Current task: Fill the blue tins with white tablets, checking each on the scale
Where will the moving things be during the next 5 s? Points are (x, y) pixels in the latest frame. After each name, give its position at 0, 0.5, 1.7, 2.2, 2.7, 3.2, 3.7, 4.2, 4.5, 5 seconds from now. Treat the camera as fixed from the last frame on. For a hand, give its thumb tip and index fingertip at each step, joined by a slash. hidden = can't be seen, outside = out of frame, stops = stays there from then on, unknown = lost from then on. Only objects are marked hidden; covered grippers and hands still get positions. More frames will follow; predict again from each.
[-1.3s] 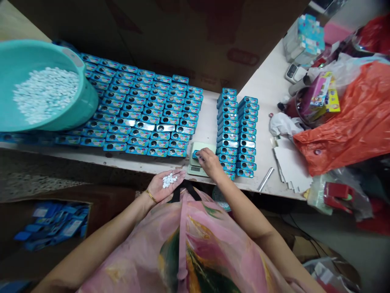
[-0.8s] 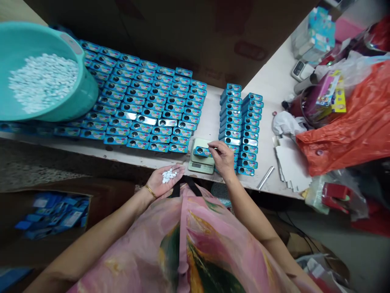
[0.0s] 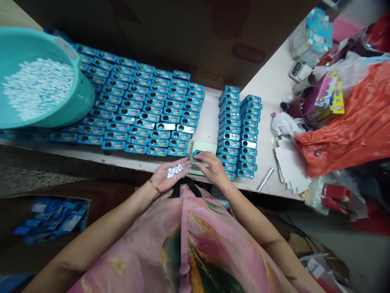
blue tin: (200, 154) (200, 154) (200, 150) (209, 91) (213, 93) stops
blue tin: (232, 90) (232, 90) (232, 90) (232, 90) (226, 90) (206, 140) (206, 150) stops
handful of white tablets: (174, 171) (181, 174) (160, 178) (150, 179) (147, 184) (162, 169) (168, 178) (166, 187) (171, 175) (172, 178)
left hand: (178, 164)/(185, 158) (184, 168)/(192, 163) (164, 171)/(167, 167) (154, 172)/(156, 167) (152, 176)/(153, 171) (164, 161)/(168, 159) (173, 171)/(175, 167) (170, 180)/(175, 173) (175, 169)/(183, 161) (176, 172)/(184, 164)
right hand: (197, 163)/(193, 157) (192, 166)/(189, 164) (203, 154)/(201, 144) (210, 95)/(210, 89) (223, 86)/(228, 85) (201, 143)/(205, 133) (175, 177)/(170, 168) (174, 183)/(169, 180) (203, 157)/(199, 153) (210, 152)/(204, 146)

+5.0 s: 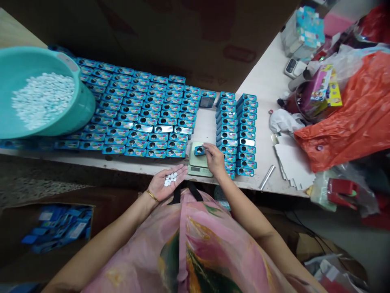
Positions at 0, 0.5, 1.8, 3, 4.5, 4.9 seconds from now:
blue tin: (201, 151) (201, 151) (201, 151) (201, 151) (206, 101) (208, 100)
handful of white tablets: (171, 179) (164, 191) (170, 187) (174, 178) (151, 180) (163, 172)
left hand: (174, 172)/(182, 165) (168, 177)/(177, 174) (173, 175)/(179, 174) (176, 168)/(184, 165) (156, 175)/(156, 167) (167, 167)/(170, 164)
right hand: (207, 151)/(201, 146) (171, 189)/(167, 187) (176, 187)/(171, 182) (198, 158)/(195, 155) (215, 106)/(212, 100) (223, 179)/(220, 174)

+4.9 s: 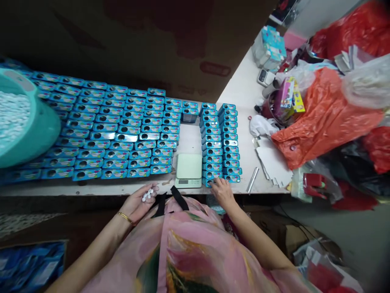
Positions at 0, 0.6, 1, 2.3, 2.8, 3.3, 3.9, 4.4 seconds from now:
blue tin: (213, 182) (186, 171) (188, 172) (185, 172) (177, 182) (182, 177) (188, 170) (191, 170)
handful of white tablets: (148, 195) (158, 196) hidden (161, 188) (167, 183) (171, 180) (156, 190) hidden
left hand: (152, 189)/(156, 184) (157, 187)/(164, 184) (154, 195)/(159, 194) (159, 182)/(162, 180) (166, 174)/(168, 173) (170, 173)/(172, 172) (156, 184)/(159, 181) (163, 210)/(166, 201)
right hand: (212, 191)/(209, 186) (185, 178)/(181, 176) (158, 207)/(155, 206) (189, 176)/(185, 166) (181, 186)/(173, 176) (182, 185)/(174, 177) (194, 174)/(190, 165) (164, 211)/(162, 212)

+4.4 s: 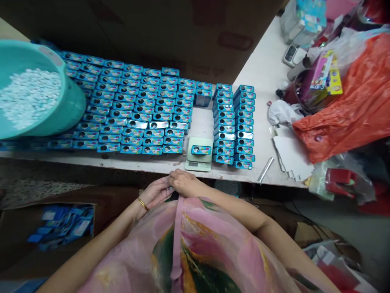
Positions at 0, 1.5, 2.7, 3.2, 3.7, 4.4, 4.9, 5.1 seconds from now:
blue tin: (201, 150) (198, 134) (202, 100) stops
blue tin: (224, 160) (224, 160) (198, 155) (199, 153) (201, 153) (193, 153) (185, 142) (188, 143)
handful of white tablets: hidden (158, 176) (164, 179) (163, 179) (161, 181) (172, 169) (176, 156) (177, 150)
left hand: (172, 184)/(175, 176) (158, 174)/(160, 165) (164, 178)/(166, 171) (162, 178)/(165, 171) (160, 178)/(164, 173) (170, 162)/(175, 161) (179, 142)/(186, 143) (179, 141)/(182, 139)
right hand: (173, 185)/(172, 185) (202, 138)/(198, 128) (201, 159)/(198, 159) (215, 155)/(214, 145) (207, 156)/(206, 142) (201, 157)/(197, 148) (180, 167)/(173, 163) (193, 155)/(181, 149)

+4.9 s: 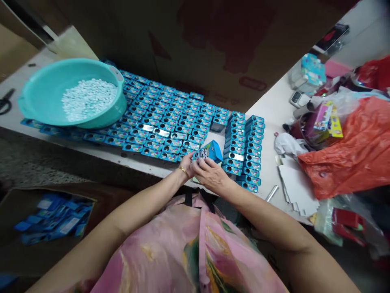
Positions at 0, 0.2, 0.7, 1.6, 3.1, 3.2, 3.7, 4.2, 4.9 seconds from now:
blue tin: (207, 153) (209, 154) (212, 162) (215, 163) (218, 126) stops
blue tin: (232, 170) (232, 170) (232, 170) hidden (231, 168) (230, 168) (214, 163) stops
handful of white tablets: (191, 164) (194, 160) (183, 167) (178, 177) (170, 176) (174, 176) stops
left hand: (197, 153)/(203, 155) (196, 152)/(200, 150) (184, 160)/(189, 158) (178, 170)/(183, 168) (171, 170)/(176, 167) (174, 170)/(179, 167) (176, 172)/(182, 170) stops
right hand: (198, 173)/(192, 169) (211, 165)/(201, 158) (216, 165)/(216, 159) (224, 167)/(223, 158) (231, 173)/(230, 168) (232, 174)/(230, 171) (215, 168)/(211, 166) (230, 170)/(233, 160) (221, 170)/(222, 158)

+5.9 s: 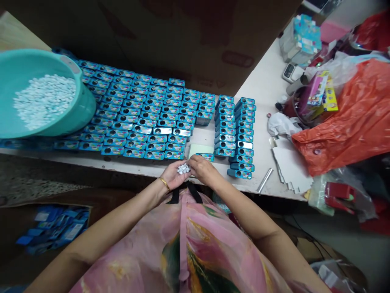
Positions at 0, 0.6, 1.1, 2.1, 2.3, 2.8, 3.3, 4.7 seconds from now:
blue tin: (204, 157) (204, 157) (204, 157) (201, 153) (202, 129) (202, 121) stops
blue tin: (226, 152) (226, 152) (226, 152) (226, 152) (226, 152) (223, 147) (206, 158) (202, 161)
handful of white tablets: (183, 169) (178, 165) (167, 187) (164, 182) (159, 180) (160, 177) (167, 181) (166, 179)
left hand: (186, 162)/(188, 160) (180, 160)/(185, 156) (171, 182)/(177, 176) (165, 179)/(171, 172) (160, 176)/(166, 169) (162, 173)/(167, 166) (168, 177)/(174, 170) (166, 173)/(173, 169)
right hand: (190, 167)/(186, 165) (201, 156)/(196, 155) (177, 187)/(174, 185) (206, 156)/(202, 146) (204, 134)/(202, 126) (224, 157)/(223, 151) (210, 163)/(207, 161) (207, 164)/(206, 155)

